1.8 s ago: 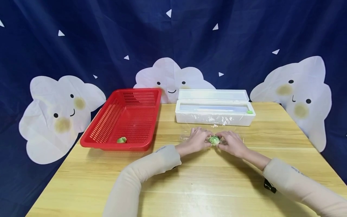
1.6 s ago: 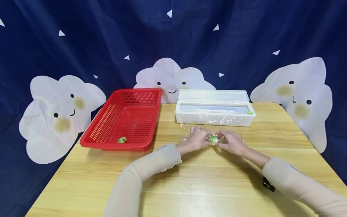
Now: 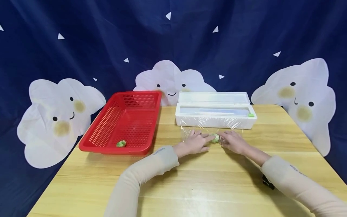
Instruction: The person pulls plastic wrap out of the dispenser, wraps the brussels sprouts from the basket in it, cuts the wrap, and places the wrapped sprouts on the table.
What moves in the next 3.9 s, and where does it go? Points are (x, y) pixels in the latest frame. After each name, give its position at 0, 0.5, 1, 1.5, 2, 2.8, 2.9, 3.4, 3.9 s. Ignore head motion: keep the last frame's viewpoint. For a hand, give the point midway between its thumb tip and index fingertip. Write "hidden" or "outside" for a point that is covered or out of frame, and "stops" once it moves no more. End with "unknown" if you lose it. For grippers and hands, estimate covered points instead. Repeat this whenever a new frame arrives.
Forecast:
sheet of clear plastic wrap: (215, 133) (215, 135) (217, 137) (201, 134) stops
left hand: (213, 144) (210, 146) (212, 145) (228, 133) (251, 115) (253, 116) (253, 116) (251, 116) (228, 114)
right hand: (219, 140) (224, 140) (252, 109) (249, 113) (250, 115) (250, 115) (250, 115) (249, 114) (248, 113)

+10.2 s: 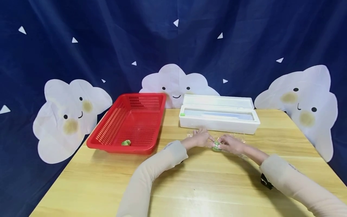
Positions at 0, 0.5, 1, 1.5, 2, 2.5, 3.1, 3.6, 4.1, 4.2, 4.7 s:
sheet of clear plastic wrap: (216, 145) (217, 144) (217, 144) (216, 145) (215, 150) (216, 149) (217, 148) (218, 147) (217, 151) (216, 151) (216, 153)
right hand: (218, 146) (218, 143) (218, 145) (218, 146) (218, 150) (218, 148) (217, 150) (218, 148) (217, 152) (216, 154) (223, 162)

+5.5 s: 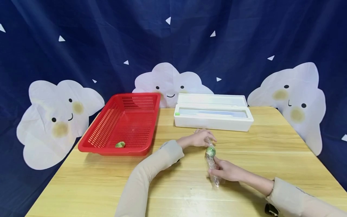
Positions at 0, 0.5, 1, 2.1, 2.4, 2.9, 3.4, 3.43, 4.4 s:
sheet of clear plastic wrap: (211, 158) (212, 159) (212, 159) (212, 149) (211, 149) stops
left hand: (214, 144) (211, 139) (215, 144) (213, 144) (214, 144) (213, 150) (212, 151) (212, 151) (210, 140)
right hand: (211, 164) (216, 160) (213, 162) (213, 149) (212, 152) (212, 151) (214, 145) (213, 145) (209, 153)

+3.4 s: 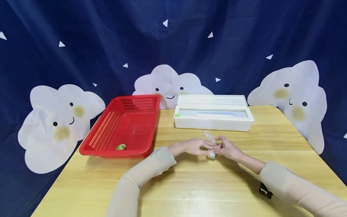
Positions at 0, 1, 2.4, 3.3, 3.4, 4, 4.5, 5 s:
left hand: (212, 152) (210, 140) (212, 141) (212, 143) (212, 143) (209, 143) (209, 145) (209, 149)
right hand: (214, 146) (209, 154) (212, 149) (211, 151) (210, 150) (211, 151) (211, 149) (212, 145)

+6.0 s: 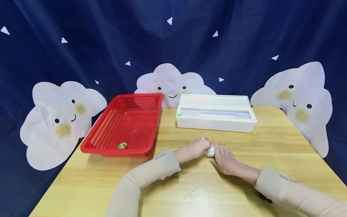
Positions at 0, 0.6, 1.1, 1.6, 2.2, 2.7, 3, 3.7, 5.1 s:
brussels sprout: (211, 151) (212, 150) (211, 150) (211, 149) (213, 152) (212, 153) (212, 153) (217, 148) (265, 137)
sheet of clear plastic wrap: (211, 151) (212, 150) (211, 150) (211, 149) (213, 152) (212, 153) (212, 153) (217, 148) (265, 137)
left hand: (209, 153) (210, 152) (209, 152) (210, 151) (213, 151) (212, 153) (210, 150) (214, 146) (207, 151)
right hand: (213, 151) (213, 150) (213, 153) (214, 152) (216, 154) (213, 152) (212, 155) (217, 150) (267, 137)

